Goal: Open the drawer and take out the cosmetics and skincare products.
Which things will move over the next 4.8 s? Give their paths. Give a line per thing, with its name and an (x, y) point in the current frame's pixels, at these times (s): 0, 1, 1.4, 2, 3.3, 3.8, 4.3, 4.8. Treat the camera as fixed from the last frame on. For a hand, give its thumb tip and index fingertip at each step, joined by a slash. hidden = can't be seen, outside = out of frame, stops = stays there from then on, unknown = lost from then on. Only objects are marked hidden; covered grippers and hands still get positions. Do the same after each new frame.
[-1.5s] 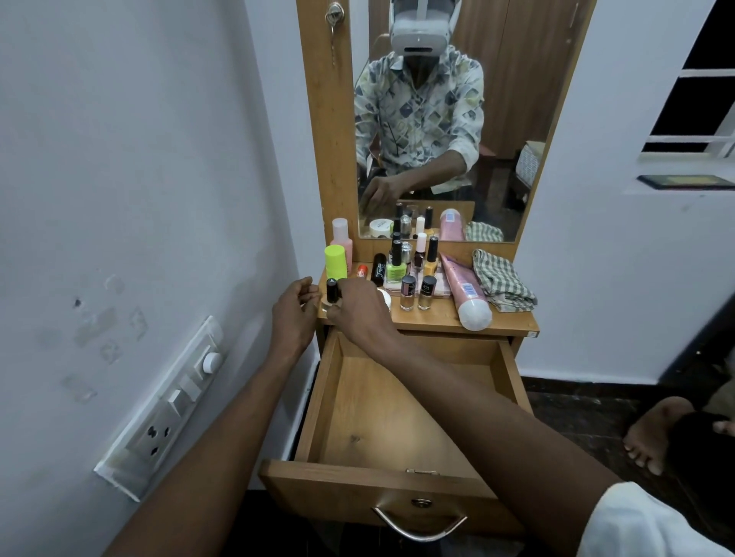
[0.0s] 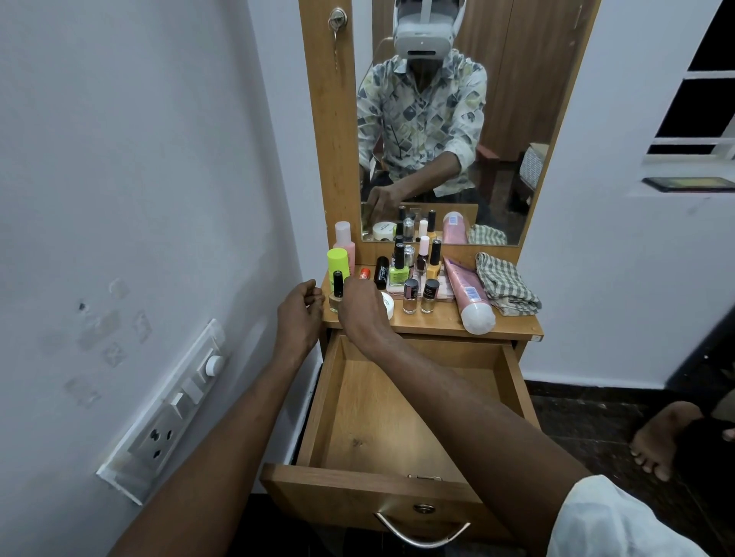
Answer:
green and white checkered cloth: (506, 284) (506, 284) (506, 284) (506, 284) (506, 284) (506, 284) (502, 281) (530, 282)
left hand: (315, 300)/(310, 281) (314, 299)/(309, 282) (315, 301)/(310, 284) (315, 303)/(309, 282) (341, 328)/(312, 296) (338, 368)/(326, 337) (332, 370)/(312, 337) (377, 346)/(364, 325)
right hand: (349, 302)/(346, 295) (369, 358)/(370, 361) (404, 379)/(406, 379) (411, 377)/(412, 376) (458, 394)/(459, 389) (484, 421)/(479, 404) (506, 311)/(504, 275) (541, 297)/(545, 282)

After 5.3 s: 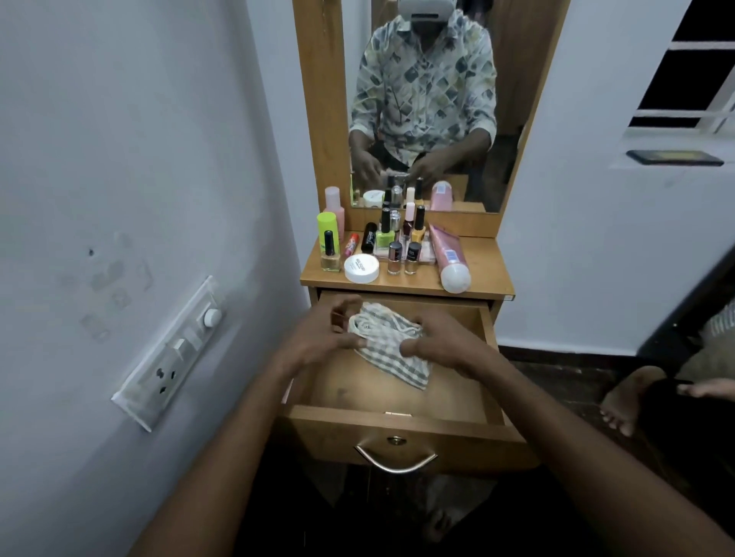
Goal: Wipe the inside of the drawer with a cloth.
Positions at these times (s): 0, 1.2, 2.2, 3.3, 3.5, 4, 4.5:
green and white checkered cloth: (388, 342) (397, 392) (404, 387) (405, 387) (405, 388) (369, 397) (405, 402)
small peach lip gloss with square black cap: hidden (330, 407) hidden (317, 258) stops
left hand: (350, 337)/(350, 303) (312, 343)/(309, 322) (344, 412)/(343, 408) (322, 264)/(313, 257) (327, 267)/(312, 256) (324, 335)/(312, 332) (319, 336)/(311, 314)
right hand: (402, 354)/(404, 346) (405, 382)/(387, 383) (411, 387)/(396, 390) (410, 389)/(393, 387) (409, 390)/(394, 387) (360, 406)/(361, 398) (402, 403)/(398, 405)

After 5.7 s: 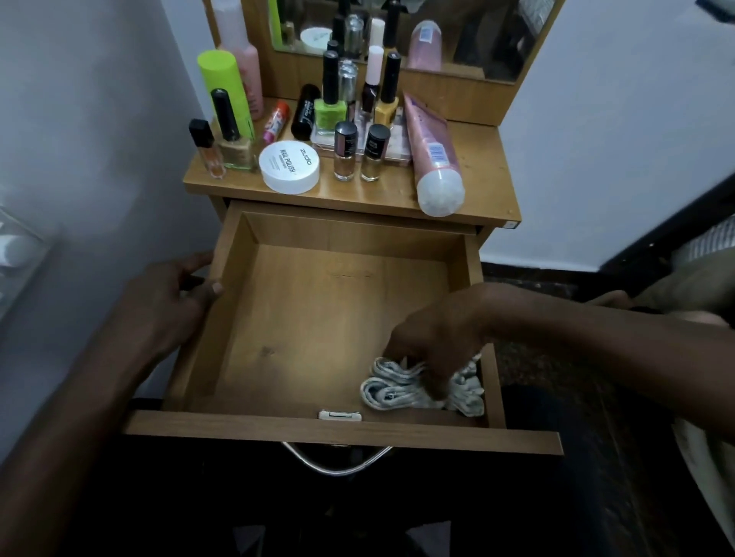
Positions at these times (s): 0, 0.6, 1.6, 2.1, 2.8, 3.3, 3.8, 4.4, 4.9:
green and white checkered cloth: (418, 388) (357, 391) (319, 381) (356, 381) (299, 334) (280, 349) (402, 396) (379, 361) (409, 297)
left hand: (220, 279)/(224, 248) (220, 284)/(218, 254) (216, 281)/(224, 251) (215, 278)/(217, 247) (207, 273)/(219, 258) (202, 275)/(216, 260) (209, 273)/(218, 245) stops
right hand: (440, 392)/(402, 381) (384, 393)/(363, 377) (314, 396)/(293, 386) (372, 391)/(358, 385) (288, 324)/(291, 311) (275, 362)/(268, 349) (410, 398)/(381, 373) (382, 370)/(370, 323) (405, 287)/(404, 274)

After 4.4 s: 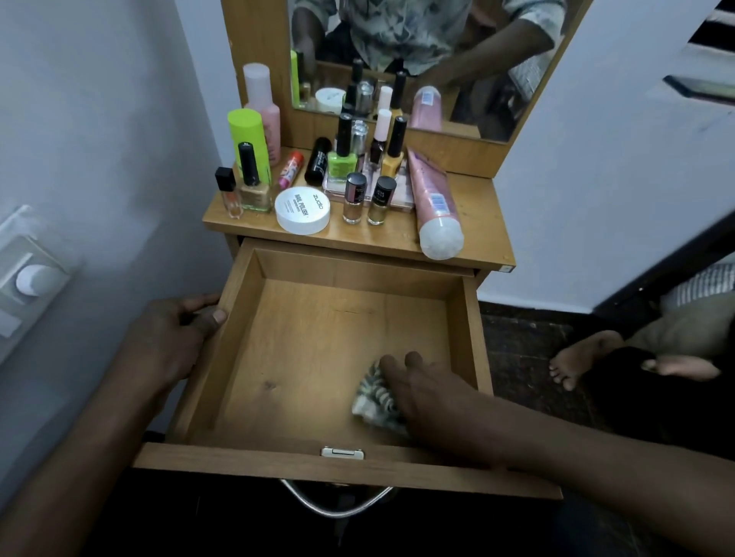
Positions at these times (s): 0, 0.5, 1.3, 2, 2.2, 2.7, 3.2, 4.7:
green and white checkered cloth: (381, 399) (410, 335) (379, 402) (300, 414) (338, 318) (312, 304) (293, 304) (274, 355)
right hand: (384, 408)/(372, 360) (407, 325)/(406, 313) (376, 366)/(356, 334) (326, 422)/(295, 405) (346, 319)/(327, 291) (319, 312)/(302, 291) (291, 306)/(303, 292) (266, 356)/(271, 347)

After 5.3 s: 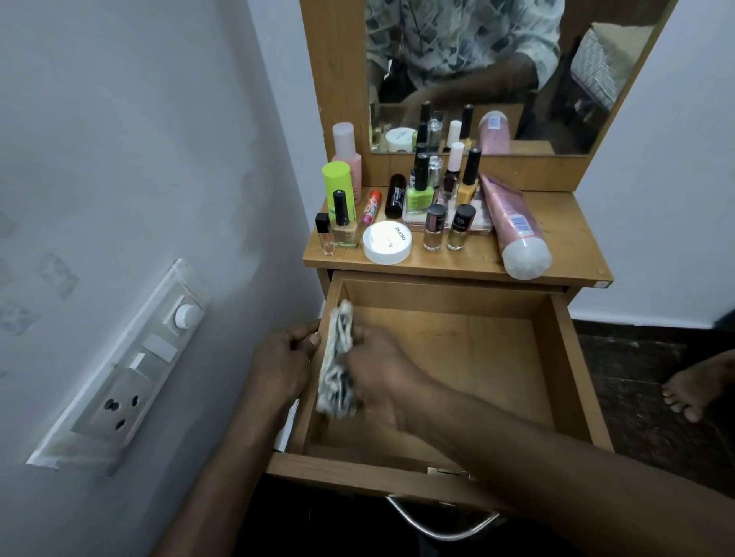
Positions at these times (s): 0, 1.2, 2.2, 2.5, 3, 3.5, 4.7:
green and white checkered cloth: (338, 362) (403, 350) (472, 303) (387, 289) (514, 302) (526, 298) (596, 380)
left hand: (314, 335)/(330, 323) (315, 333)/(324, 318) (313, 328)/(326, 313) (324, 334)/(318, 313) (328, 343)/(318, 314) (327, 342)/(323, 312) (330, 347)/(320, 317)
right hand: (344, 376)/(321, 364) (409, 330)/(406, 310) (463, 349)/(445, 315) (380, 322)/(366, 299) (481, 335)/(446, 304) (504, 337)/(480, 313) (559, 421)/(544, 388)

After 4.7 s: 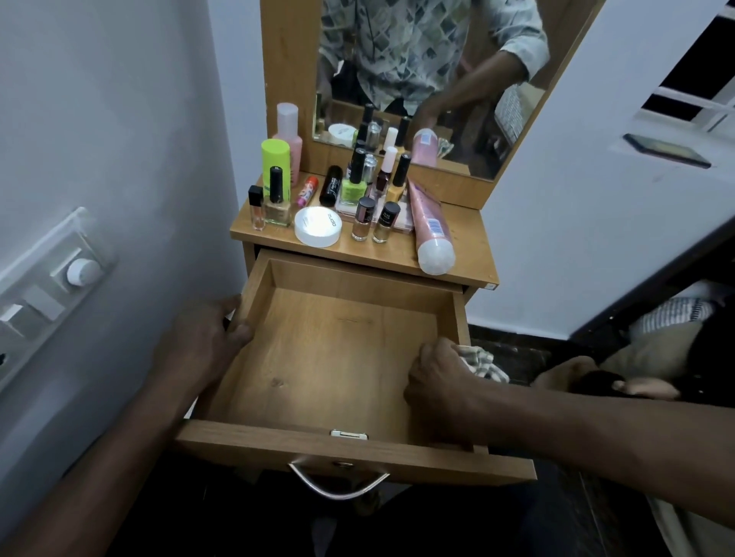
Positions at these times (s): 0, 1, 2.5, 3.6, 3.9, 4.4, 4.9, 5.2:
green and white checkered cloth: (478, 364) (473, 344) (438, 287) (449, 426) (330, 413) (241, 394) (220, 379) (244, 310)
left hand: (248, 321)/(241, 291) (252, 322)/(251, 309) (250, 319)/(243, 294) (253, 320)/(245, 301) (228, 429)/(225, 389) (202, 437)/(178, 399) (177, 336)/(183, 303) (143, 353)/(129, 305)
right hand: (446, 398)/(438, 370) (434, 361)/(424, 341) (449, 315)/(454, 297) (454, 419)/(414, 428) (322, 401)/(298, 402) (245, 405)/(221, 404) (229, 405)/(213, 403) (249, 320)/(236, 312)

